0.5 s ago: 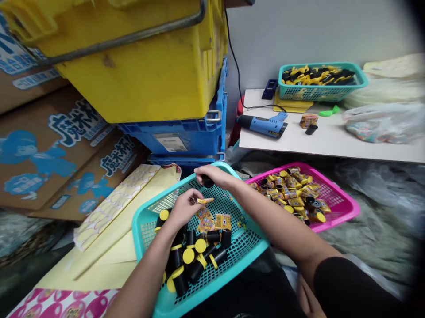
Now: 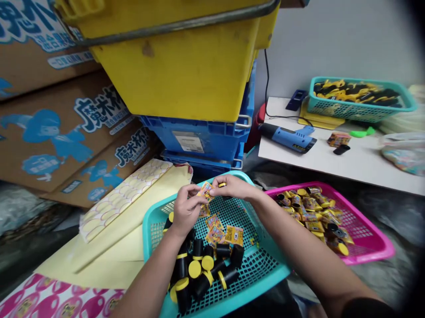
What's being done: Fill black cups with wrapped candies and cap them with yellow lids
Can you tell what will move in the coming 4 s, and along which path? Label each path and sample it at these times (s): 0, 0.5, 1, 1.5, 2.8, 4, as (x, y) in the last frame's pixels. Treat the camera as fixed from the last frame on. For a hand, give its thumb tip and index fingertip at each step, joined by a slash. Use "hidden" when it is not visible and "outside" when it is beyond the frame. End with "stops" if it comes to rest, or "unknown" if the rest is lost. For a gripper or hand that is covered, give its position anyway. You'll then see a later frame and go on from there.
black cup with yellow lid: (224, 188) (227, 186) (221, 185) (218, 185) (208, 178) (198, 192)
orange printed wrapper sleeve: (206, 191) (211, 171) (204, 184) (201, 187) (196, 185) (190, 195)
left hand: (198, 199)/(207, 203) (198, 190)/(198, 185) (204, 191)/(197, 176) (201, 187)/(193, 175) (192, 184)/(195, 181) (204, 197)/(199, 186)
right hand: (208, 193)/(213, 194) (211, 175)/(218, 185) (205, 188)/(213, 190) (203, 185)/(208, 188) (213, 178)/(211, 171) (204, 189)/(200, 187)

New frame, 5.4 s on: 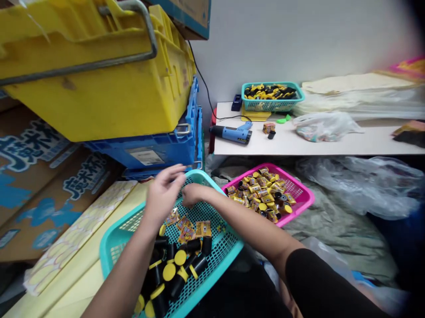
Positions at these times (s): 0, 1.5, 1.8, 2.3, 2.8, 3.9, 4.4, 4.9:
black cup with yellow lid: hidden (160, 181) (159, 186) (155, 192) (151, 195) hidden hidden hidden
left hand: (185, 175)/(184, 169) (138, 190)/(143, 188) (140, 190)/(146, 189) (156, 196)/(154, 188) (154, 198)/(153, 189) (247, 183)/(242, 162) (143, 207)/(147, 205) (155, 201)/(158, 203)
right hand: (170, 199)/(171, 194) (161, 183)/(164, 175) (163, 190)/(162, 182) (157, 195)/(159, 187) (151, 191)/(150, 191) unknown

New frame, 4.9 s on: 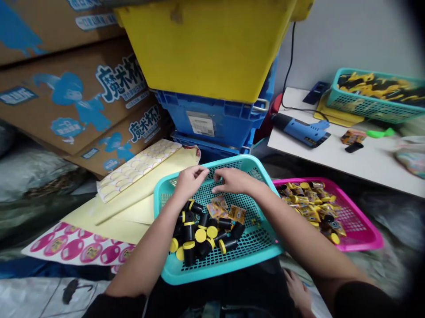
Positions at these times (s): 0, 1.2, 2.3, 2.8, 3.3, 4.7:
black cup with yellow lid: (221, 181) hidden (227, 166) (225, 154) (218, 162) (213, 166)
left hand: (208, 171)/(208, 173) (212, 171)/(204, 160) (209, 169)/(201, 150) (205, 163)/(204, 162) (205, 161)/(205, 159) (207, 169)/(210, 161)
right hand: (215, 190)/(217, 185) (212, 161)/(215, 167) (212, 170)/(216, 174) (228, 158)/(226, 149) (221, 162)/(220, 157) (219, 160)/(209, 162)

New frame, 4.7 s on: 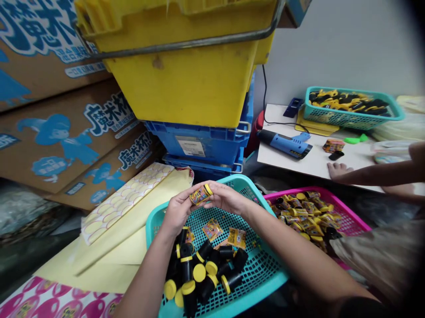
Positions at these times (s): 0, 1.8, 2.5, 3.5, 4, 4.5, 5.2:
black cup with yellow lid: hidden hidden hidden hidden hidden (214, 217) (204, 194)
orange printed wrapper sleeve: hidden hidden (196, 221) (202, 205) (196, 201) (195, 200) (193, 198)
left hand: (198, 196)/(201, 186) (267, 196)/(268, 183) (197, 220)/(199, 211) (204, 206)/(198, 193) (194, 199)/(195, 198) (191, 198)/(193, 196) (191, 196)/(192, 193)

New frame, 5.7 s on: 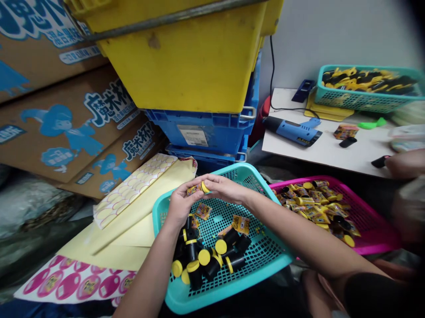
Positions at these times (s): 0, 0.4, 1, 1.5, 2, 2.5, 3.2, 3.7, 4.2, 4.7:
black cup with yellow lid: hidden hidden hidden hidden (216, 202) (222, 192) (229, 196) (228, 193) (232, 192) (223, 182)
left hand: (203, 192)/(199, 181) (198, 188)/(197, 181) (333, 206)/(333, 182) (208, 180)/(211, 177) (206, 211)/(206, 210) (218, 226)/(219, 221) (211, 212)/(214, 211) (244, 221)/(246, 221) (206, 195)/(210, 198) (206, 186)/(200, 180)
right hand: (204, 184)/(198, 184) (206, 171)/(201, 183) unknown

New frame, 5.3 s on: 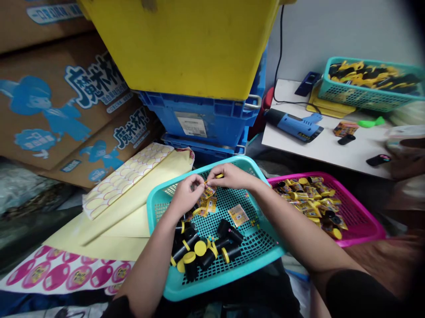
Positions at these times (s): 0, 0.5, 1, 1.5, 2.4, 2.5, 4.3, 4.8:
black cup with yellow lid: (219, 178) (220, 176) (227, 179) (222, 174) (212, 171) (210, 172) hidden hidden
orange printed wrapper sleeve: (207, 191) (208, 187) (204, 179) (211, 185) (201, 180) (202, 178) hidden hidden
left hand: (204, 185)/(204, 184) (215, 191)/(207, 170) (211, 182)/(200, 169) (206, 177)/(201, 171) (198, 173)/(200, 171) (204, 177)/(202, 170) (225, 178)/(226, 178) (215, 201)/(212, 203)
right hand: (207, 184)/(208, 185) (208, 184)/(209, 185) (208, 170)/(210, 178) (207, 172)/(217, 181) (213, 176)/(210, 167) (211, 178)/(208, 168) (221, 204)/(227, 200) (235, 207)/(236, 205)

